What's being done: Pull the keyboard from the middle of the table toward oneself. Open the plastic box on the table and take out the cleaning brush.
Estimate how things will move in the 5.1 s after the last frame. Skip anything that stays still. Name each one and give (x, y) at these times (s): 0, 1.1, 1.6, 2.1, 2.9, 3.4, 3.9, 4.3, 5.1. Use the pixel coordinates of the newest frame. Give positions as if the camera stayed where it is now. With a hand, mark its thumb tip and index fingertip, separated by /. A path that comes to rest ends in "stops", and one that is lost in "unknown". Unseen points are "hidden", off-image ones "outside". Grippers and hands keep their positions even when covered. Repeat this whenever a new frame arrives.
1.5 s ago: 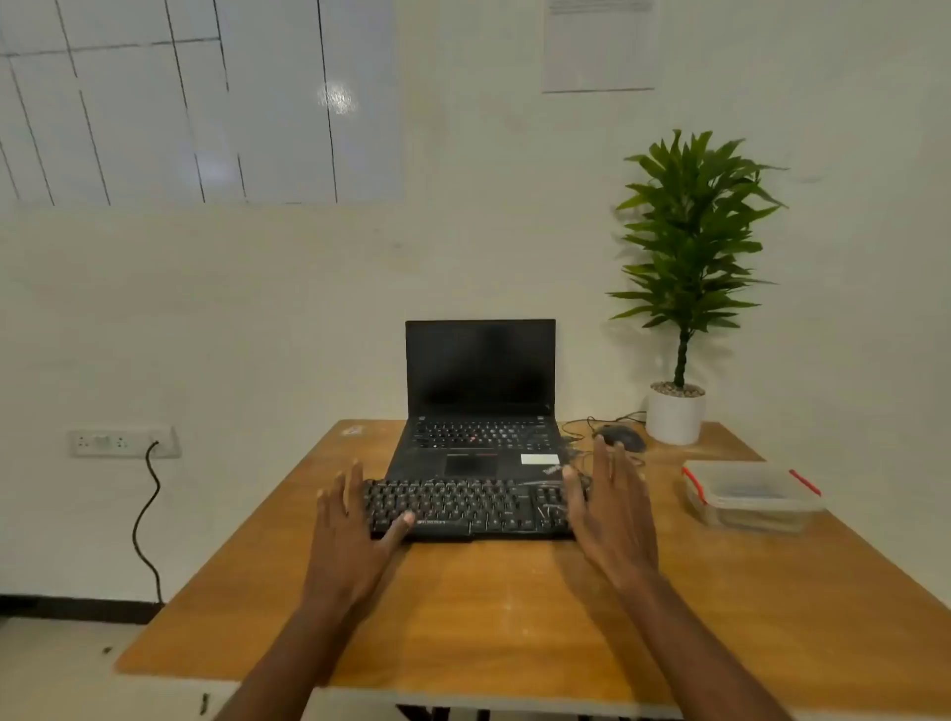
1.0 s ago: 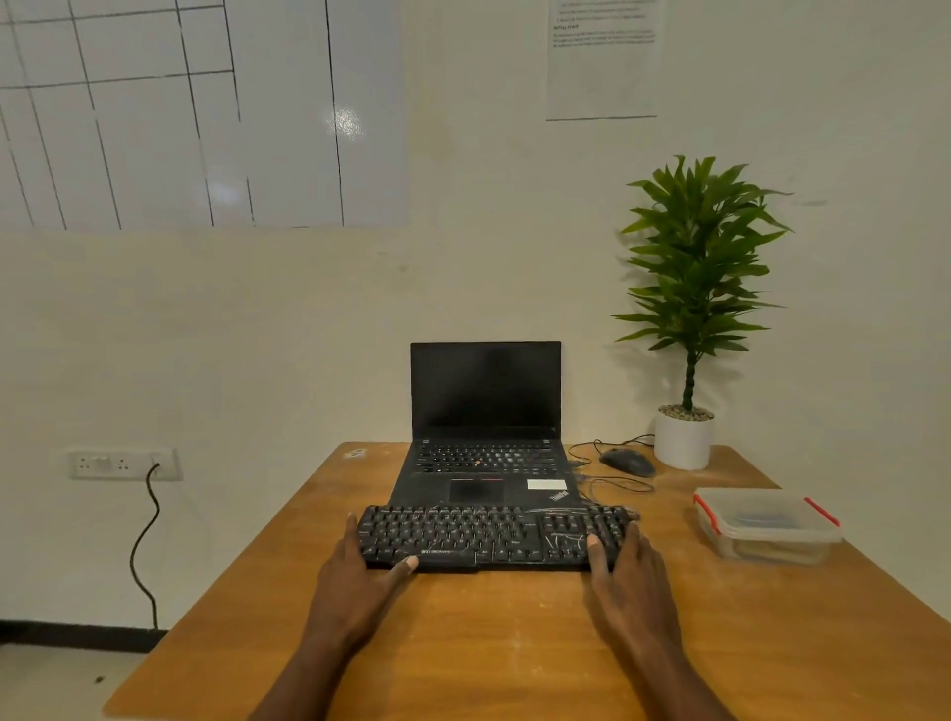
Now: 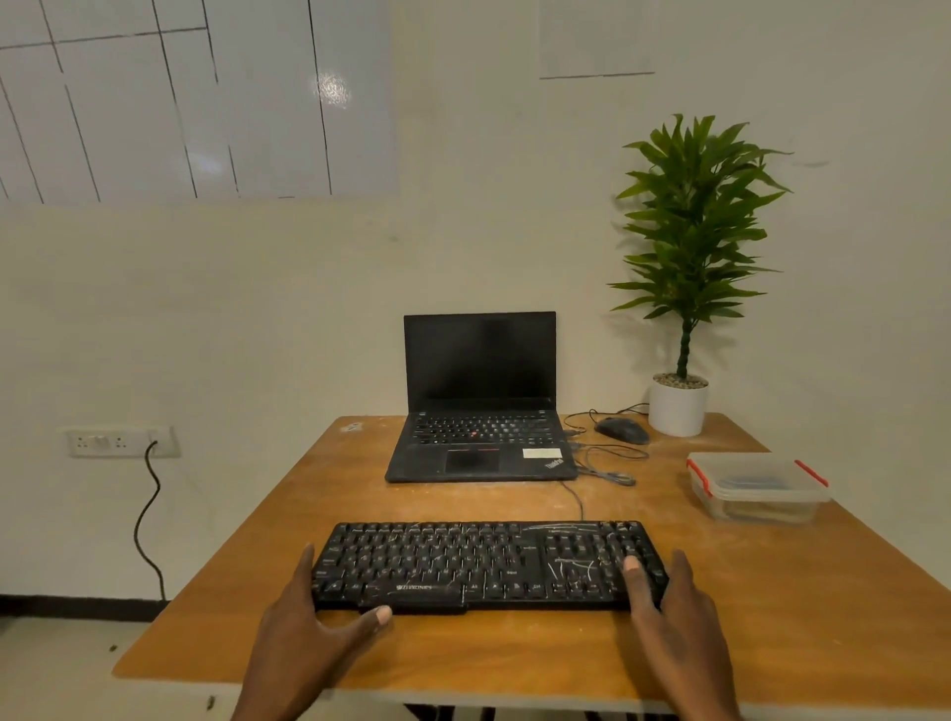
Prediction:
black keyboard: (487, 563) (498, 614) (499, 614) (486, 613) stops
clear plastic box with red latches: (758, 498) (758, 498) (758, 498) (758, 498) (771, 514) (822, 590) (845, 630) (840, 630) (836, 632)
clear plastic lid: (758, 474) (758, 474) (758, 474) (758, 474) (771, 486) (828, 558) (860, 598) (860, 599) (860, 588)
left hand: (391, 612)/(310, 539) (339, 664)/(284, 593) (354, 620)/(300, 562) (623, 498)/(590, 449) (721, 477)/(700, 475) (755, 543)/(744, 529) (751, 578)/(749, 554) (752, 577)/(755, 555) (784, 565)/(753, 528)
right hand: (635, 552)/(683, 542) (661, 663)/(719, 607) (680, 627)/(716, 587) (777, 509)/(807, 495) (836, 486)/(834, 480) (925, 553)/(910, 553) (950, 590)/outside outside (945, 589)/(943, 590)

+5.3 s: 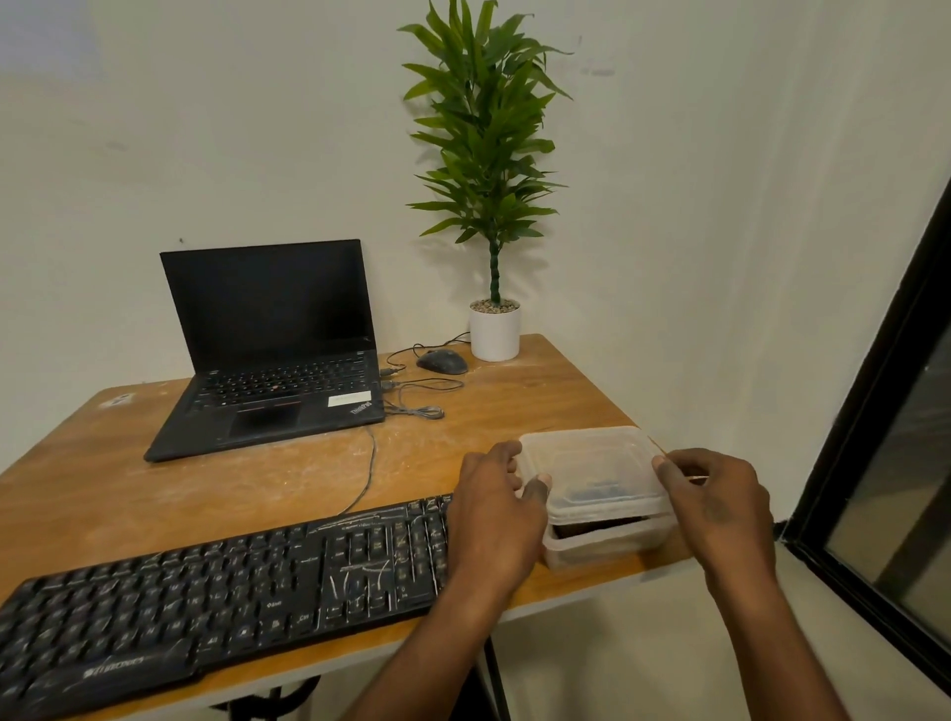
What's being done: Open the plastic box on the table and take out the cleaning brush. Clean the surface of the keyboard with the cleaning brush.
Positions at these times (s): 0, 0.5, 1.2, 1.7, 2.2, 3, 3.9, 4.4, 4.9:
black keyboard: (256, 589) (256, 589) (256, 589) (256, 589) (256, 589) (256, 589) (256, 589) (256, 589) (300, 575)
clear plastic lid: (594, 471) (548, 409) (538, 434) (534, 426) stops
black cleaning brush: hidden (592, 507) (592, 507) (592, 507) (592, 511) (541, 422) (227, 484) (51, 529) outside
left hand: (535, 465)/(515, 428) (507, 413)/(487, 395) (498, 434)/(480, 423) (592, 496)/(579, 453) (581, 528)/(566, 496) (544, 449)/(536, 382) (258, 518)/(232, 439) outside outside
right hand: (665, 456)/(663, 459) (606, 395)/(606, 401) (580, 422)/(588, 416) (622, 454)/(632, 458) (604, 478)/(623, 497) (552, 411)/(579, 371) (228, 492)/(241, 464) (46, 549)/(77, 498) (0, 570)/(14, 498)

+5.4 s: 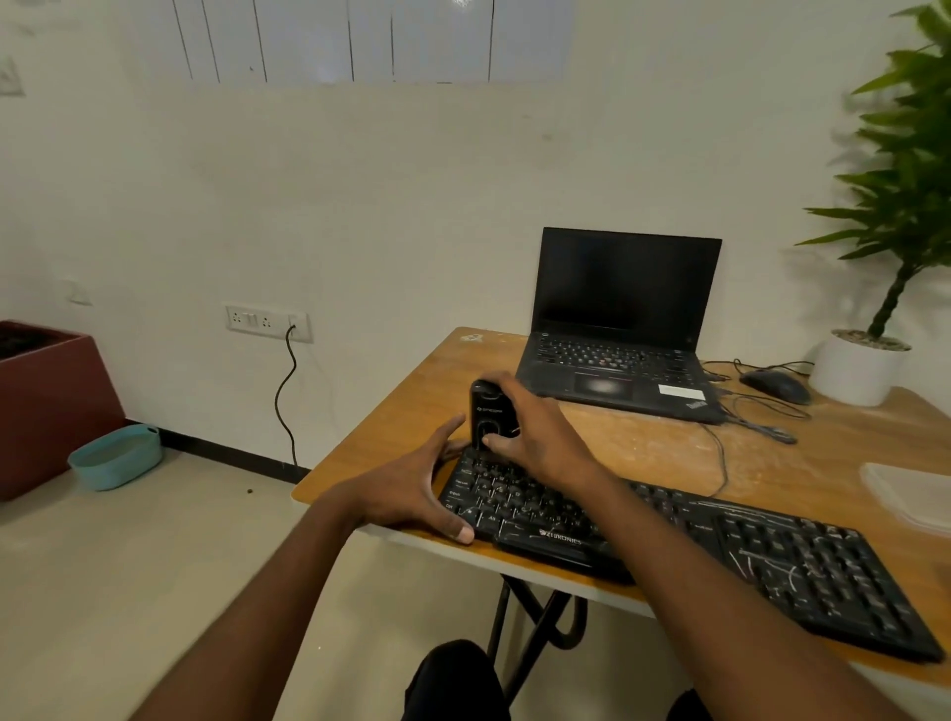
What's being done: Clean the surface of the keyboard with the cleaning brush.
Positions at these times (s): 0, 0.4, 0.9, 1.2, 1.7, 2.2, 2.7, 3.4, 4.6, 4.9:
black cleaning brush: (495, 418) (519, 419) (523, 422) (494, 422) (482, 429) (485, 434) (471, 436) (507, 451) (490, 461) (484, 479)
left hand: (469, 539)/(469, 416) (466, 539)/(464, 419) (465, 538)/(463, 419) (466, 539)/(468, 422) (468, 540)/(474, 427) (468, 542)/(474, 426) (473, 541)/(477, 432) (470, 542)/(473, 423) (474, 542)/(480, 434) (472, 540)/(480, 440)
right hand: (488, 436)/(482, 375) (508, 438)/(504, 376) (512, 443)/(503, 378) (483, 440)/(478, 375) (472, 446)/(464, 380) (476, 450)/(469, 383) (465, 453)/(459, 384) (496, 473)/(490, 399) (478, 486)/(474, 405) (476, 503)/(466, 420)

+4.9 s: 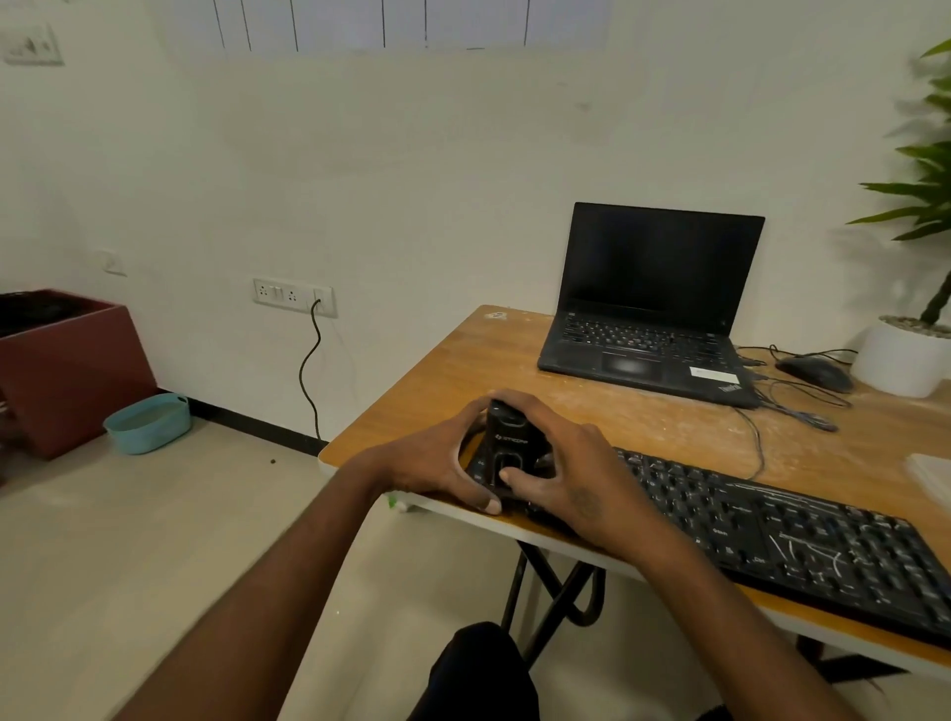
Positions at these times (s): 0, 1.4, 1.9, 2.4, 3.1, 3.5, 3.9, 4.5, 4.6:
black cleaning brush: (514, 444) (494, 433) (495, 420) (507, 410) (533, 398) (540, 392) (550, 393) (550, 394) (527, 391)
left hand: (497, 508)/(506, 411) (480, 504)/(499, 426) (482, 506)/(501, 418) (486, 510)/(503, 404) (480, 510)/(498, 399) (477, 509)/(489, 396) stops
right hand: (504, 469)/(497, 385) (484, 453)/(479, 371) (486, 438)/(483, 361) (502, 429)/(496, 355) (519, 415)/(523, 347) (528, 406)/(527, 341) (538, 411)/(533, 347) (538, 415)/(535, 349) (516, 409)/(514, 343)

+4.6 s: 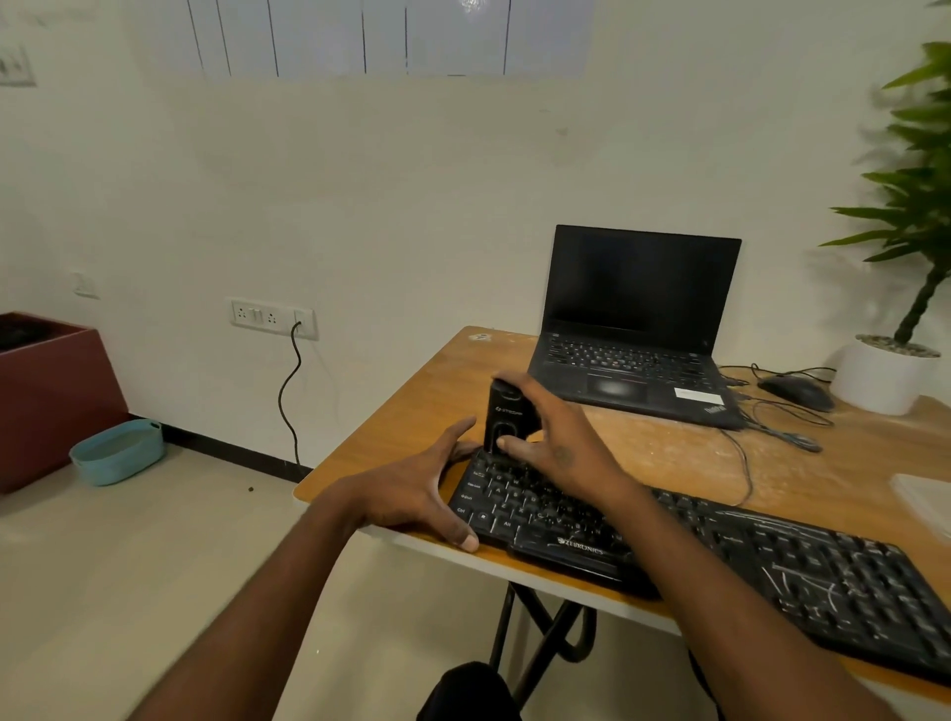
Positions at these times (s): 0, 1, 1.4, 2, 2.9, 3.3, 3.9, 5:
black cleaning brush: (513, 419) (605, 437) (577, 432) (597, 441) (557, 441) (560, 438) (551, 447) (559, 470)
left hand: (465, 548)/(476, 422) (476, 544)/(488, 422) (480, 546)/(492, 426) (480, 546)/(494, 425) (483, 546)/(499, 424) stops
right hand: (501, 438)/(498, 370) (592, 458)/(586, 386) (566, 451)/(560, 381) (587, 462)/(577, 392) (543, 463)/(539, 388) (546, 460)/(546, 385) (541, 470)/(536, 393) (547, 489)/(540, 408)

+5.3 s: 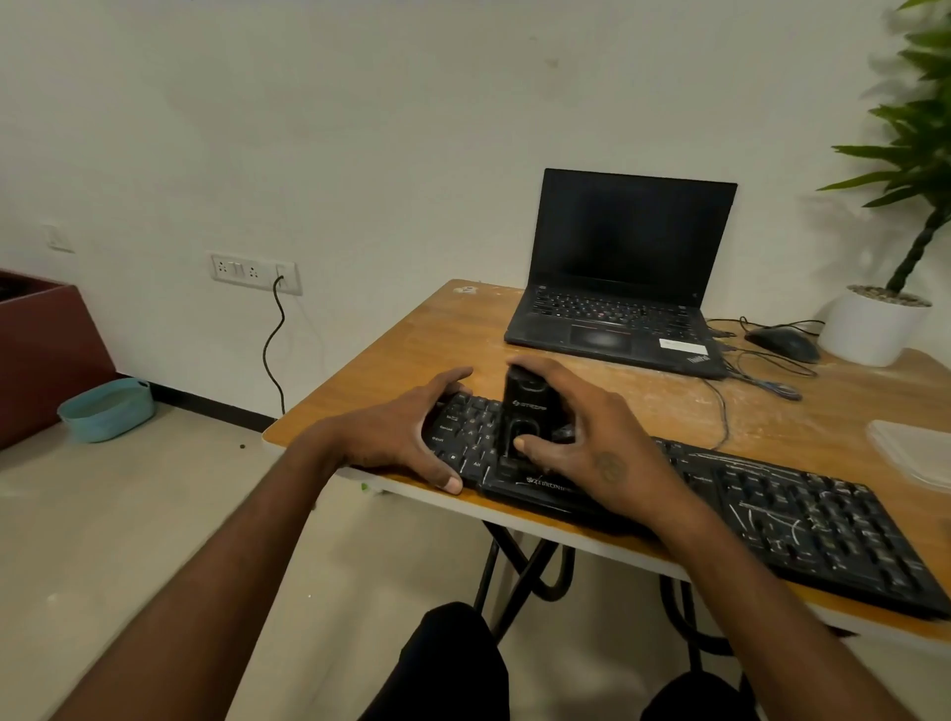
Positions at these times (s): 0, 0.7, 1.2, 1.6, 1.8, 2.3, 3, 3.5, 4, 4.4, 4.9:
black cleaning brush: (532, 416) (518, 428) (518, 447) (492, 443) (568, 452) (586, 428) (543, 401) (537, 378) (552, 376) (609, 379) (643, 395)
right hand: (521, 437)/(516, 353) (503, 451)/(500, 360) (504, 472)/(495, 380) (479, 469)/(472, 376) (551, 486)/(545, 392) (571, 455)/(570, 367) (532, 422)/(526, 342) (526, 400)/(525, 324) (546, 393)/(542, 322) (601, 400)/(601, 325) (631, 415)/(630, 338)

